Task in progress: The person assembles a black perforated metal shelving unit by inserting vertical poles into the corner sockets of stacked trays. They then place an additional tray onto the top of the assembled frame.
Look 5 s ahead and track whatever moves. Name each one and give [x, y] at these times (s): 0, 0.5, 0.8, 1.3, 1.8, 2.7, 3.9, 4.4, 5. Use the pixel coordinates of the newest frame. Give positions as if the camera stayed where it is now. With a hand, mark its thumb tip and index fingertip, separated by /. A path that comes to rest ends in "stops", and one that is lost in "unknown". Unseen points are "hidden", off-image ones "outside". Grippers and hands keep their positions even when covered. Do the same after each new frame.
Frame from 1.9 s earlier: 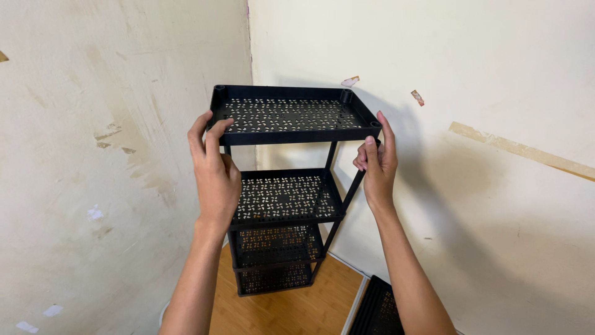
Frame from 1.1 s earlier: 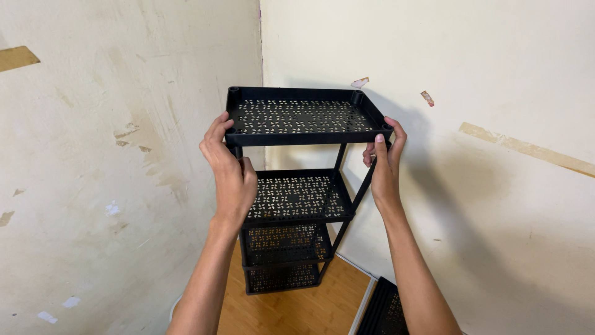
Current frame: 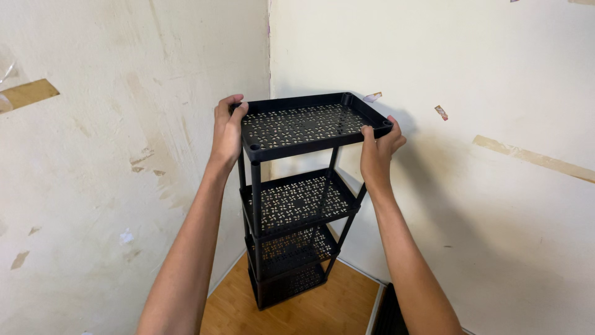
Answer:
black perforated tray: [308, 125] [310, 124] [298, 122] [287, 118] [297, 119] [295, 114] stops
black shelving unit with poles: [295, 221] [296, 218] [285, 220] [281, 219] [289, 220] [297, 216] stops
left hand: [242, 101]/[240, 95] [244, 115]/[253, 122] [242, 118]/[247, 122] [237, 138]/[240, 133] [257, 145]/[260, 154] [271, 153]/[283, 172] [273, 147]/[283, 175] [274, 145]/[277, 176] [278, 147]/[261, 141]
right hand: [368, 128]/[391, 119] [360, 120]/[383, 114] [327, 128]/[344, 117] [345, 116]/[327, 113] [348, 134]/[337, 119] [288, 160]/[286, 148] [288, 153]/[289, 142] [298, 160]/[291, 137] [324, 159]/[324, 131]

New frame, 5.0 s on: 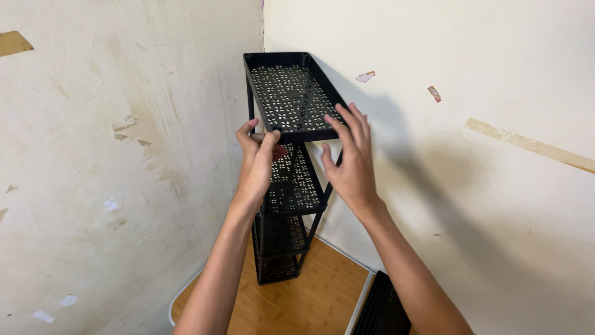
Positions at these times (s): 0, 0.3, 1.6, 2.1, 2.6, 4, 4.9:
black perforated tray: [294, 95] [294, 99] [329, 108] [322, 108] [316, 112] [306, 112] [305, 109]
black shelving unit with poles: [288, 205] [285, 210] [304, 210] [302, 207] [297, 214] [291, 213] [289, 213]
left hand: [273, 131]/[256, 124] [273, 136]/[261, 114] [265, 95]/[252, 85] [263, 115]/[246, 94] [252, 124]/[238, 99] [243, 132]/[258, 152] [243, 131]/[258, 153]
right hand: [322, 146]/[324, 116] [272, 176]/[292, 124] [393, 156]/[399, 129] [396, 146]/[391, 126] [388, 124]/[378, 130] [281, 143]/[291, 133] [286, 140]/[296, 131]

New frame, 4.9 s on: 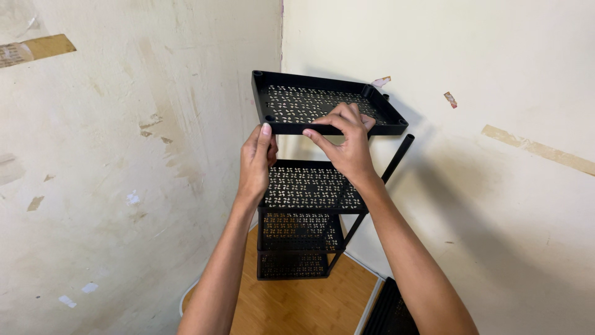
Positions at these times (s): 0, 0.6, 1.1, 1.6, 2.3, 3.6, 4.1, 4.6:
black perforated tray: [324, 105] [321, 81] [344, 89] [412, 125] [458, 220] [421, 327] outside outside
left hand: [264, 124]/[276, 146] [252, 100]/[254, 103] [259, 94]/[263, 77] [331, 107]/[335, 83] [408, 160]/[413, 150] [397, 320]/[397, 299] outside/[377, 320] outside/[380, 320]
right hand: [304, 135]/[314, 126] [311, 134]/[315, 123] [420, 112]/[442, 86] [498, 157]/[492, 149] [502, 214]/[497, 206] outside outside outside

